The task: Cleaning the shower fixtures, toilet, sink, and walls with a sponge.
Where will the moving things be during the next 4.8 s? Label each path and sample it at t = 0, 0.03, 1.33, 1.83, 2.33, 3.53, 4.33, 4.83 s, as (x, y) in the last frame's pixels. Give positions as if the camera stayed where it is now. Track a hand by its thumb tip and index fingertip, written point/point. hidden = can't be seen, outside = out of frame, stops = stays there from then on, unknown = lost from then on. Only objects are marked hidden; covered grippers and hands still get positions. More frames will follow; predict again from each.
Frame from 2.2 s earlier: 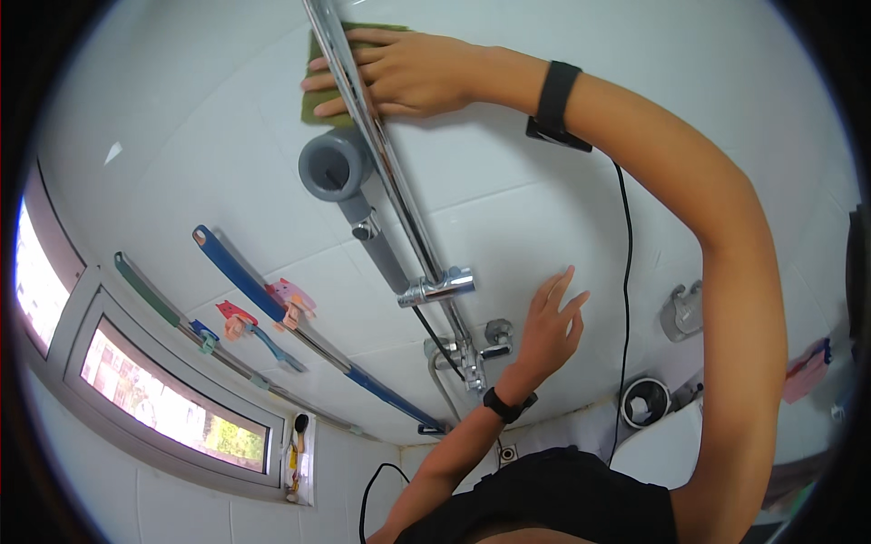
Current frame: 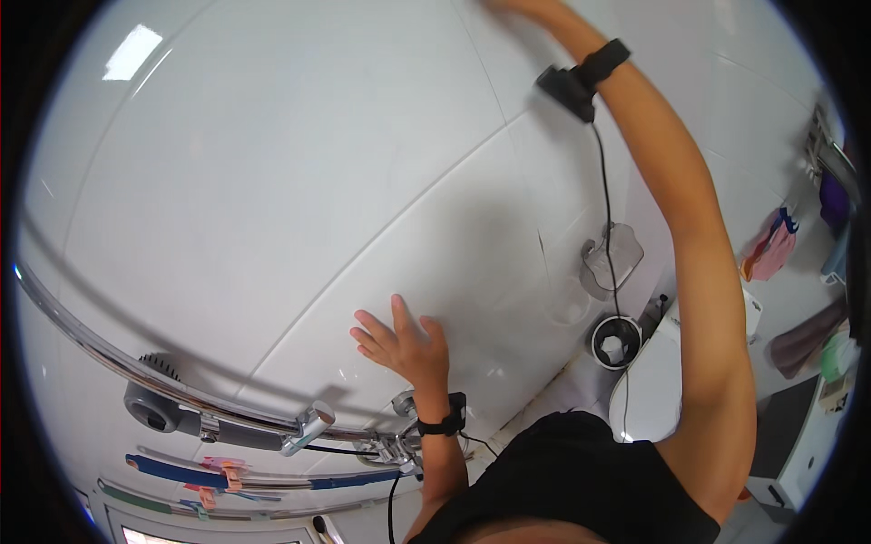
olive green cleaning cloth: hidden hidden outside (460, 227) hidden hidden (578, 212) (636, 156)
right hand: outside outside outside (467, 254)/(437, 258) (592, 60)/(595, 27) (596, 99)/(604, 69) (559, 234)/(576, 201) (630, 159)/(641, 146)

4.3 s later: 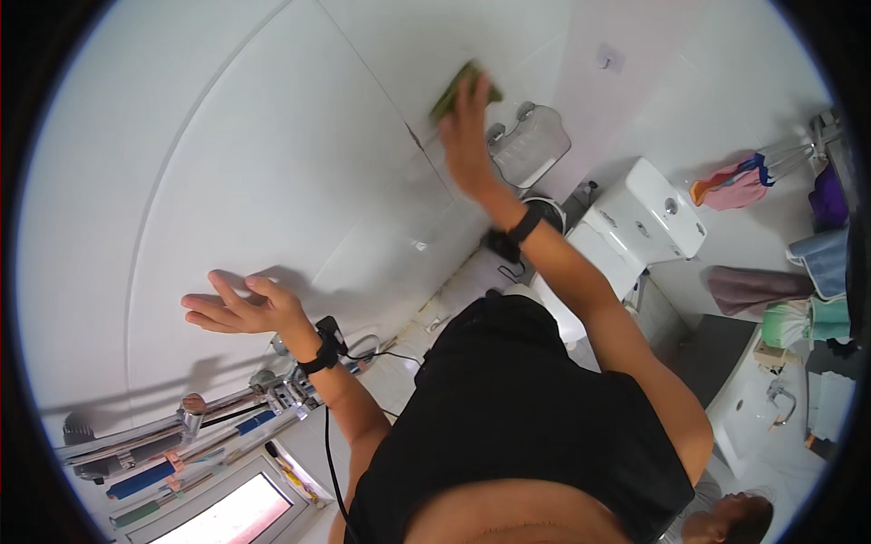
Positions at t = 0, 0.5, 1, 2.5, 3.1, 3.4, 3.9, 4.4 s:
olive green cleaning cloth: (464, 92) (561, 28) (462, 88) hidden (370, 379) (367, 392) (296, 380) (297, 367)
left hand: (245, 279)/(210, 268) (247, 271)/(212, 259) (248, 277)/(214, 262) (332, 337)/(315, 316) (366, 432)/(364, 423) (363, 443)/(361, 435) (360, 445)/(360, 437) (349, 447)/(348, 440)
right hand: (436, 121)/(462, 78) (552, 29)/(571, 17) (443, 107)/(467, 68) (368, 195)/(339, 190) (370, 376)/(358, 359) (365, 393)/(358, 374) (303, 381)/(285, 374) (296, 376)/(288, 361)

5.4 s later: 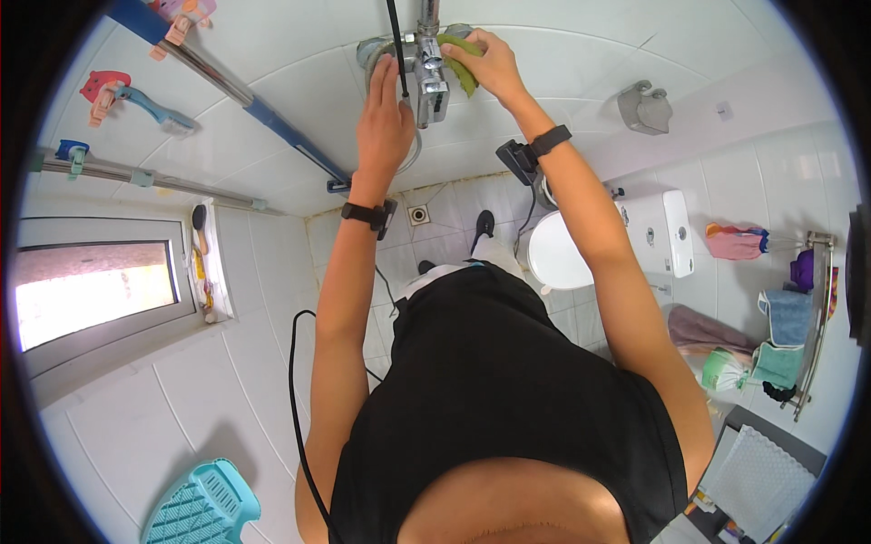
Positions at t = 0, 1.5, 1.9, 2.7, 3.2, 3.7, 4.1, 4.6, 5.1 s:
olive green cleaning cloth: (461, 60) (473, 61) (466, 63) (461, 61) (454, 81) (438, 83) (436, 90) (451, 104) (447, 119)
left hand: (402, 101)/(397, 60) (408, 103)/(399, 63) (408, 105)/(397, 64) (405, 104)/(398, 61) (405, 103)/(403, 61) (410, 106)/(403, 75) (434, 113)/(425, 97) (439, 115)/(432, 114) (406, 127)/(407, 126)
right hand: (446, 52)/(462, 52) (455, 60)/(469, 49) (449, 54)/(469, 54) (445, 61)/(464, 48) (457, 70)/(453, 61) (442, 104)/(437, 83) (442, 115)/(427, 91) (455, 99)/(444, 105) (456, 108)/(443, 119)

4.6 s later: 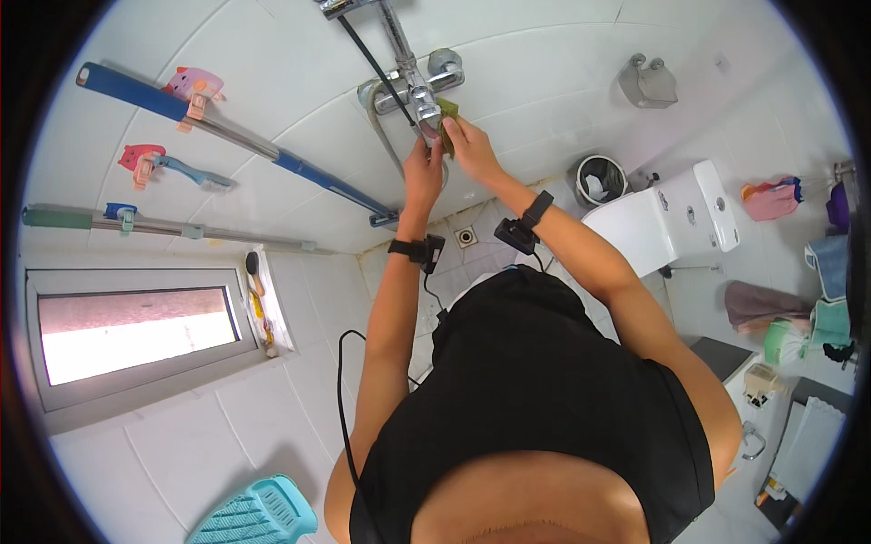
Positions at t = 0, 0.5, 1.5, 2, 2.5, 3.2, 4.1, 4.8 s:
olive green cleaning cloth: (446, 125) (447, 140) (443, 129) (456, 131) (612, 253) (652, 266) (646, 231) (595, 187)
left hand: (440, 138)/(436, 138) (415, 155)/(417, 154) (420, 159)/(416, 150) (449, 194)/(446, 185) (605, 239)/(596, 229) (645, 260)/(643, 255) (637, 213)/(633, 211) (588, 172)/(585, 173)
right hand: (448, 120)/(441, 127) (451, 127)/(444, 140) (437, 119)/(434, 104) (449, 114)/(445, 97) (617, 237)/(607, 236) (658, 267)/(653, 259) (659, 222)/(646, 219) (609, 181)/(600, 179)

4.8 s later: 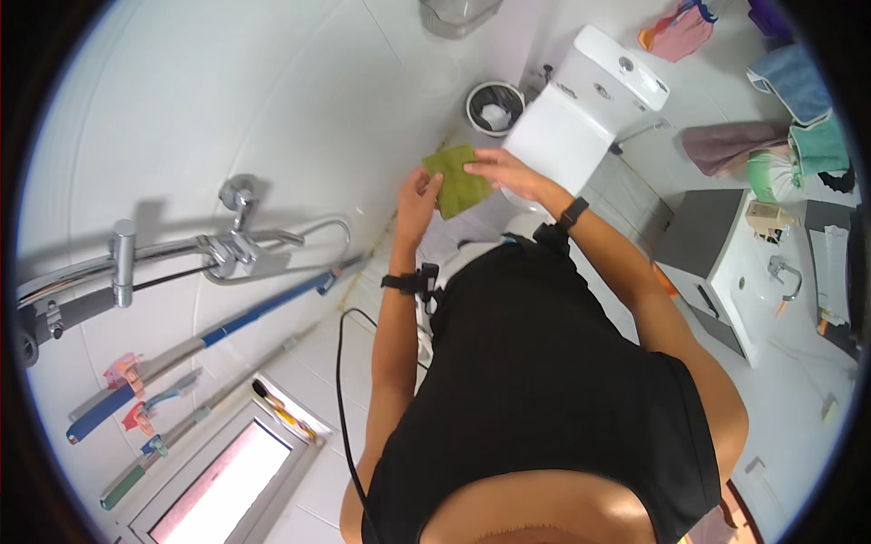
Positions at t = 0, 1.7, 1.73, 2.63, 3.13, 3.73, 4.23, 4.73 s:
olive green cleaning cloth: (457, 180) outside outside outside outside outside (387, 76) (605, 244)
left hand: (438, 174)/(438, 173) (206, 66)/(163, 73) (205, 66)/(162, 73) (204, 71)/(167, 74) (212, 73)/(178, 65) (209, 72)/(177, 63) (217, 51)/(180, 50) (292, 90)/(280, 76)
right hand: (467, 164)/(462, 161) outside outside outside outside outside (397, 77)/(390, 78) (601, 236)/(609, 241)

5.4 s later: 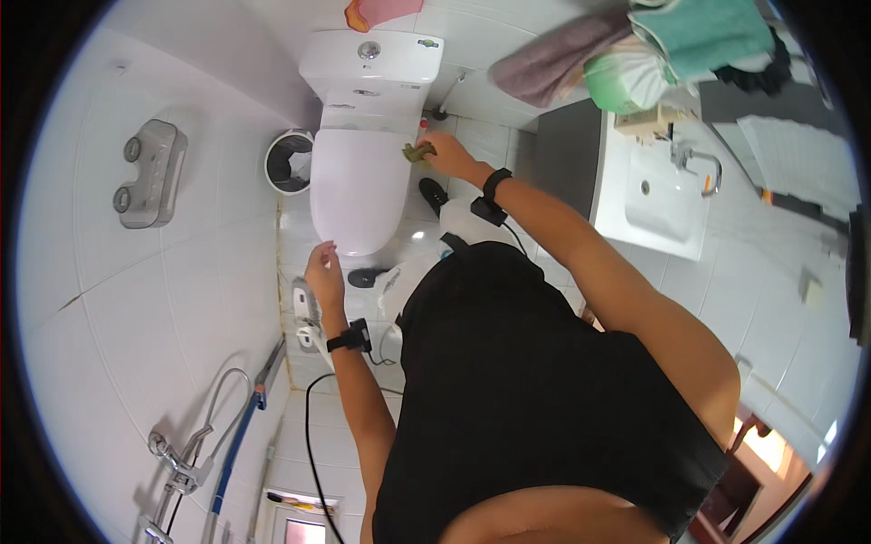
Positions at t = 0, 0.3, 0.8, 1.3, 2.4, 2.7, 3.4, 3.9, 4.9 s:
olive green cleaning cloth: (418, 151) (442, 52) (440, 43) (427, 38) (408, 59) (428, 51) (384, 59) (387, 60) (538, 167)
left hand: (331, 247)/(331, 240) (385, 197)/(386, 191) (409, 95)/(407, 81) (380, 75)/(368, 53) (369, 100)/(366, 82) (374, 85)/(368, 62) (366, 87)/(363, 65) (366, 87)/(362, 65) (425, 167)/(424, 162)
right hand: (424, 146)/(418, 138) (446, 51)/(442, 45) (451, 46)/(443, 37) (428, 45)/(419, 37) (419, 76)/(396, 67) (430, 63)/(416, 51) (394, 75)/(374, 61) (396, 75)/(378, 61) (543, 164)/(536, 159)

